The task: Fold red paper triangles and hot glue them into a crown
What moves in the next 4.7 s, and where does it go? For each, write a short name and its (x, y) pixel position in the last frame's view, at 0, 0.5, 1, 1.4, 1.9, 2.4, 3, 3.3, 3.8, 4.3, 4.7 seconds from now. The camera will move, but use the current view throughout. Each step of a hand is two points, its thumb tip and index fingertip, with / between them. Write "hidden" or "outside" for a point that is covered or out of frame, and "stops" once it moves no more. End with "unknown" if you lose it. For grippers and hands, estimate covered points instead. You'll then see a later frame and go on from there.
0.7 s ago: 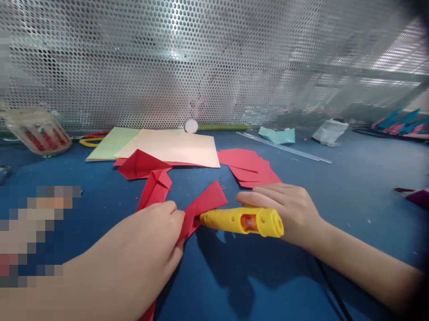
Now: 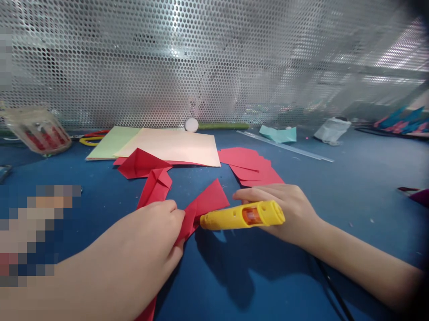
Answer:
yellow hot glue gun: (247, 216) (246, 217) (241, 217) (248, 221) (252, 217) (252, 215) (248, 237) (252, 220) (243, 214) (242, 191) (254, 179)
left hand: (176, 234)/(182, 240) (177, 235)/(180, 240) (176, 235)/(179, 239) (175, 237)/(181, 235) (176, 237)/(182, 237) (179, 232)/(184, 233) (186, 228)/(186, 234) (185, 230)/(186, 228) (187, 228)/(188, 223) (182, 230)/(182, 233) (184, 231)/(186, 225)
right hand: (243, 203)/(239, 202) (240, 207)/(236, 203) (237, 205)/(234, 204) (242, 206)/(237, 204) (244, 208)/(238, 202) (244, 202)/(241, 202) (240, 199)/(249, 211) (245, 198)/(237, 198) (239, 202)/(229, 197) (243, 197)/(242, 199) (245, 188)/(253, 187)

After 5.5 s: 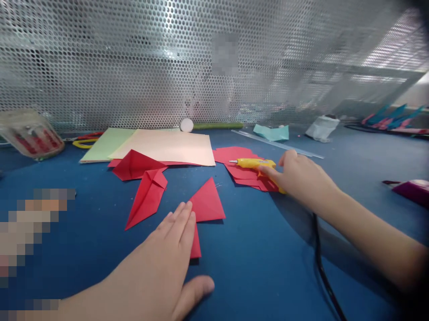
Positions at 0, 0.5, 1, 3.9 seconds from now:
red paper crown strip: (194, 239) (196, 242) (143, 263) (154, 261)
left hand: (209, 269)/(200, 218) outside/(198, 224) (212, 310)/(199, 231) unknown
right hand: (262, 166)/(276, 167) (206, 224)/(189, 197) (200, 234)/(185, 206) (227, 205)/(205, 207)

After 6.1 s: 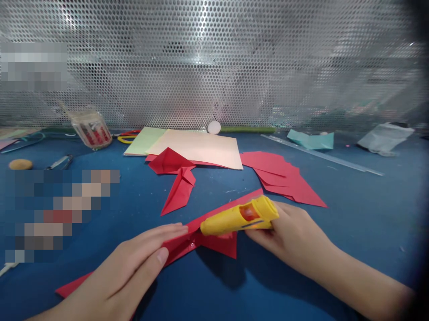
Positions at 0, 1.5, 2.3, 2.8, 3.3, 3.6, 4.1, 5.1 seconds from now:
yellow hot glue gun: (245, 216) (260, 234) (256, 203) (255, 181) (263, 175) (267, 178) stops
red paper crown strip: (180, 245) (186, 257) (187, 261) (187, 261) (186, 260) (188, 261) (190, 255) (176, 247)
left hand: (147, 257)/(172, 231) (182, 285)/(199, 239) outside/(207, 247) outside/(203, 246) outside/(200, 251) outside/(205, 251) outside/(205, 253) (164, 311)/(188, 301)
right hand: (252, 213)/(251, 223) (263, 213)/(255, 217) (247, 212)/(253, 211) (248, 194)/(266, 181) (265, 179)/(275, 174) (243, 206)/(231, 193) (236, 219)/(221, 207) (235, 225)/(220, 206)

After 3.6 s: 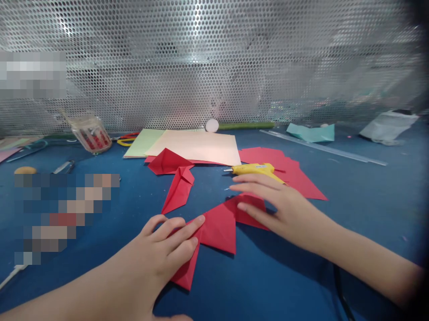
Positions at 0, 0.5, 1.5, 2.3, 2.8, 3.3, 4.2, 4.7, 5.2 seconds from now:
yellow hot glue gun: (261, 171) (261, 171) (261, 171) (262, 165) (266, 156) (268, 155) (293, 147) (287, 150) (263, 167)
red paper crown strip: (190, 259) (192, 254) (178, 246) hidden hidden (111, 268) stops
folded red paper triangle: (178, 190) (178, 190) (178, 190) (178, 190) (178, 190) (178, 190) (234, 225) (237, 222) (233, 212)
left hand: outside/(205, 249) outside/(205, 251) (167, 307)/(190, 297) unknown
right hand: (241, 202)/(229, 191) (235, 215)/(220, 205) (234, 222)/(219, 204) (265, 176)/(264, 182) (265, 171)/(266, 166) (263, 173)/(267, 165) (281, 173)/(288, 170) (273, 173)/(280, 168) (243, 207)/(254, 184)

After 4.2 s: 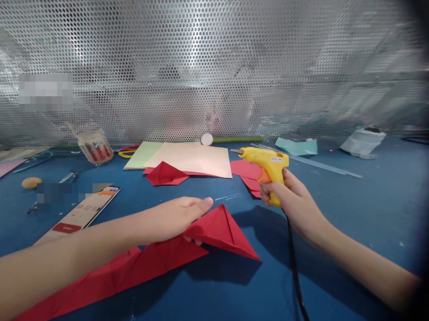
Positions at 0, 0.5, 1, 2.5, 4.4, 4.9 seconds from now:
yellow hot glue gun: (268, 164) (263, 167) (243, 181) (236, 204) (248, 202) (236, 206)
folded red paper triangle: (220, 232) (225, 230) (223, 221) (233, 243) hidden hidden
left hand: (215, 198)/(209, 206) (208, 281)/(226, 256) (207, 282)/(225, 256) (215, 283)/(231, 261) unknown
right hand: (262, 185)/(269, 182) (255, 186)/(263, 181) (229, 216)/(241, 195) (246, 213)/(246, 211) (259, 208)/(263, 212) (249, 212)/(249, 214)

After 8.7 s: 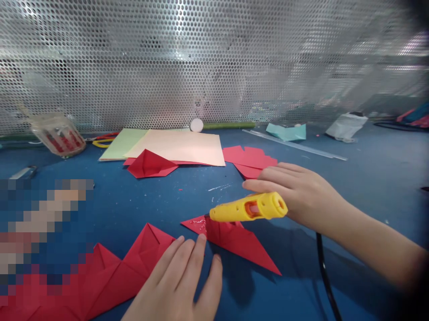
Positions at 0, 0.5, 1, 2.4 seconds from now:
yellow hot glue gun: (251, 209) (251, 185) (274, 166) (281, 169)
red paper crown strip: (90, 286) (90, 286) (90, 286) (114, 255)
folded red paper triangle: hidden (229, 234) (229, 234) (225, 198)
right hand: (261, 187)/(245, 189) (259, 176)/(254, 174) (264, 169)/(284, 166) (232, 197)/(220, 183)

